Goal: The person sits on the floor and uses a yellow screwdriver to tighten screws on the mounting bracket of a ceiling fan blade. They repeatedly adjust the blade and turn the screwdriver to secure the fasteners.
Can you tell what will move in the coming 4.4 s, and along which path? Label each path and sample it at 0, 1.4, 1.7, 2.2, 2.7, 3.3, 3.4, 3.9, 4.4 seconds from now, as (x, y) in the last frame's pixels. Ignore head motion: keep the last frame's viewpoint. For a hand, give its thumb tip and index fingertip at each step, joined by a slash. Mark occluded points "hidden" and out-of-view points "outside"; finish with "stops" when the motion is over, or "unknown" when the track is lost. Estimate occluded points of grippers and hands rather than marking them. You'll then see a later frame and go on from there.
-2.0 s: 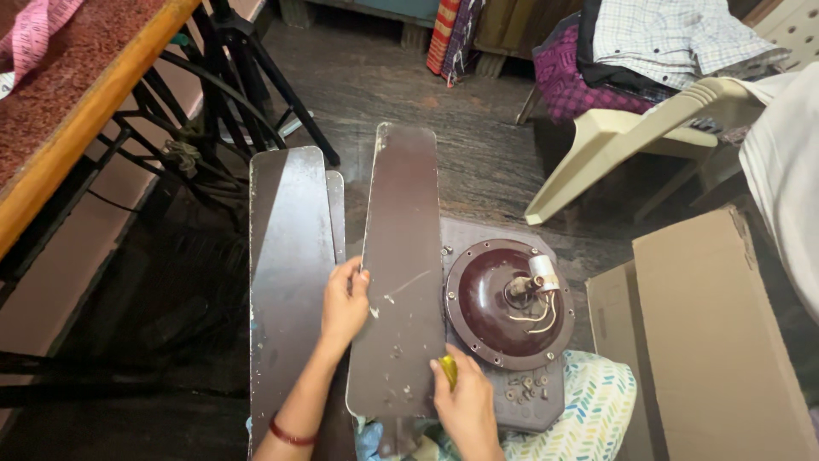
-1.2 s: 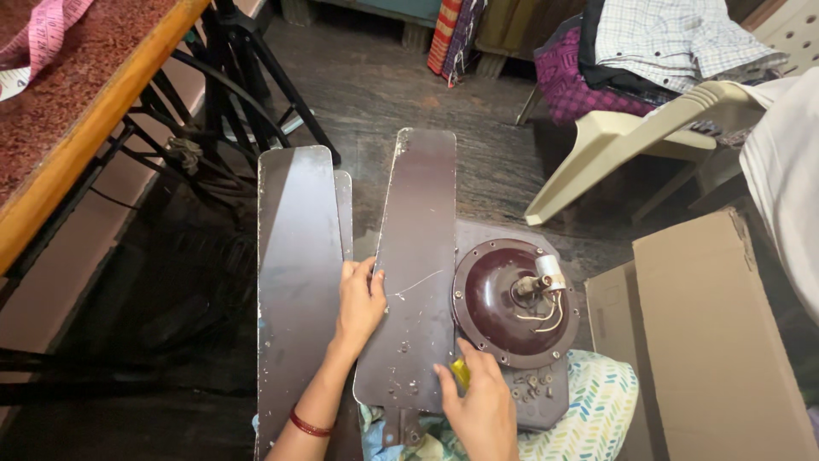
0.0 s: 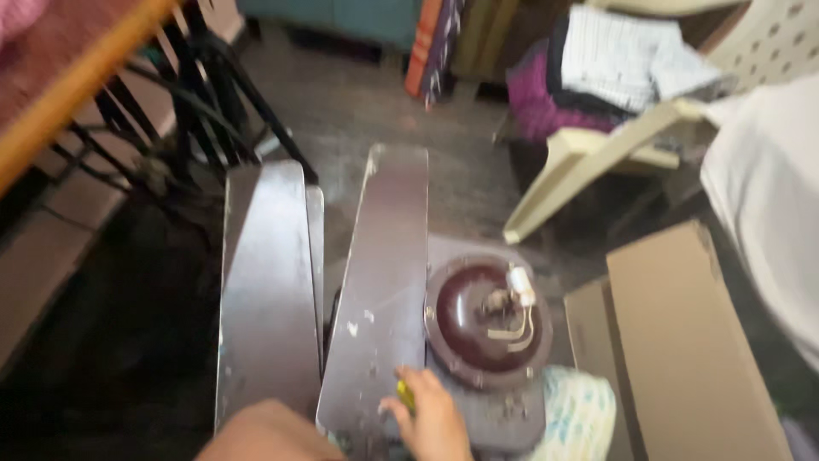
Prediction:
brown ceiling fan blade: (384, 292) (377, 293) (373, 291) stops
yellow screwdriver: (406, 394) (397, 402) (427, 378) (407, 367) (389, 353) (382, 347) (377, 348) (365, 350) (372, 347)
left hand: (341, 355)/(334, 331) (334, 356)/(316, 334) (338, 360)/(320, 344) (336, 358)/(318, 341) (341, 363)/(316, 339) (341, 362)/(313, 324) (343, 347)/(310, 307) (350, 339)/(320, 295) (350, 341)/(320, 295)
right hand: (381, 406)/(394, 370) (382, 402)/(388, 372) (414, 389)/(411, 369) (406, 375)/(413, 351) (398, 357)/(406, 324) (387, 354)/(393, 316) (378, 354)/(388, 323) (359, 349)/(374, 332) (371, 346)/(379, 327)

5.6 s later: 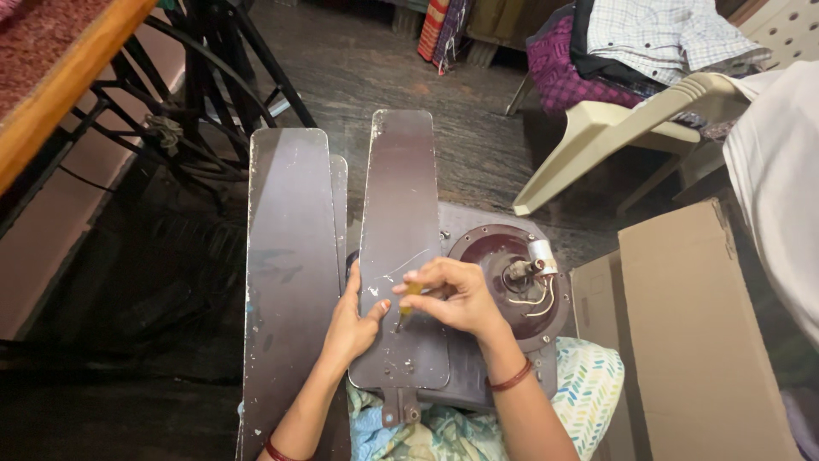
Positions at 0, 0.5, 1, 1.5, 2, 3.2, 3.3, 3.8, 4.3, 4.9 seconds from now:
yellow screwdriver: (408, 302) (430, 318) (428, 318) (421, 315) (422, 311) (417, 310) (417, 310) (411, 314) (420, 313) (422, 312)
right hand: (410, 298)/(410, 278) (431, 313)/(449, 300) (429, 309)/(448, 294) (423, 309)/(437, 294) (427, 302)/(437, 286) (412, 304)/(431, 288) (411, 308)/(427, 292) (415, 317)/(418, 293) (413, 312)/(433, 297) (429, 311)/(433, 286)

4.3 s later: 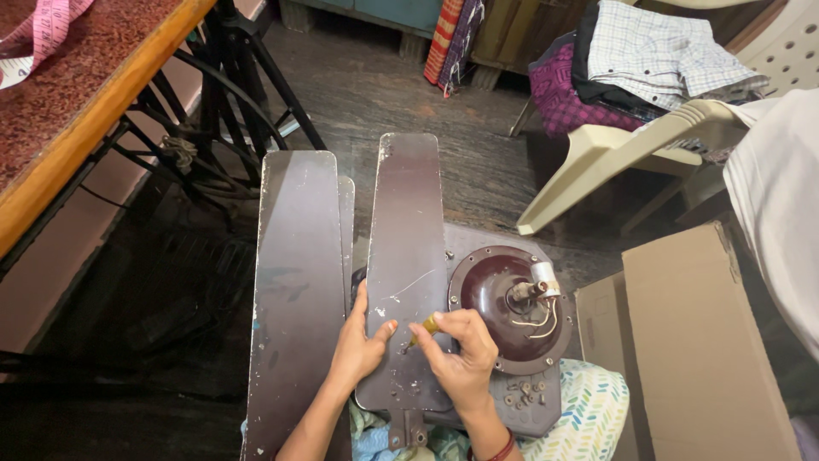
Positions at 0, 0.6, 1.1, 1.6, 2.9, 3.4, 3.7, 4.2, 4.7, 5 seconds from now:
right hand: (417, 329)/(437, 315) (433, 329)/(437, 303) (419, 330)/(431, 312) (429, 330)/(443, 312) (419, 329)/(441, 316) (434, 327)/(438, 306) (434, 327)/(439, 306) (424, 325)/(440, 311) (431, 327)/(440, 305) (423, 329)/(445, 310)

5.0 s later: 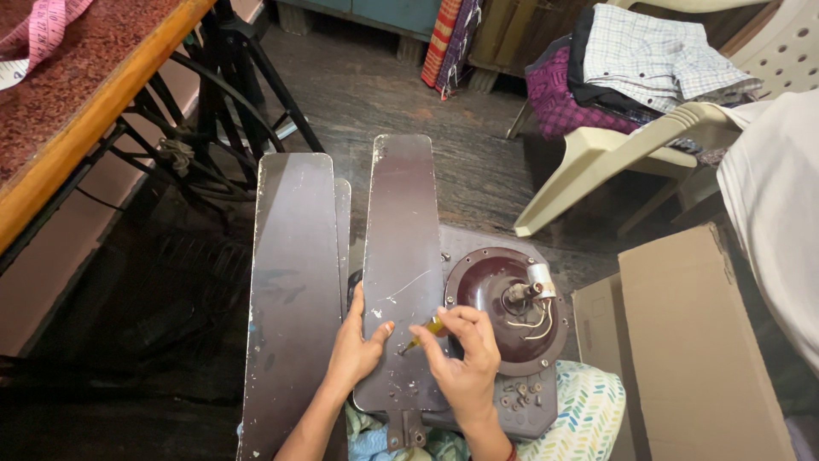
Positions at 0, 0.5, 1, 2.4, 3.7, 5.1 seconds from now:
yellow screwdriver: (426, 332) (416, 334) (434, 335) (419, 330) (421, 329) (409, 336)
right hand: (419, 329)/(442, 309) (419, 333)/(423, 312) (436, 328)/(459, 313) (422, 328)/(429, 308) (423, 332)/(431, 306) (416, 336)/(416, 319)

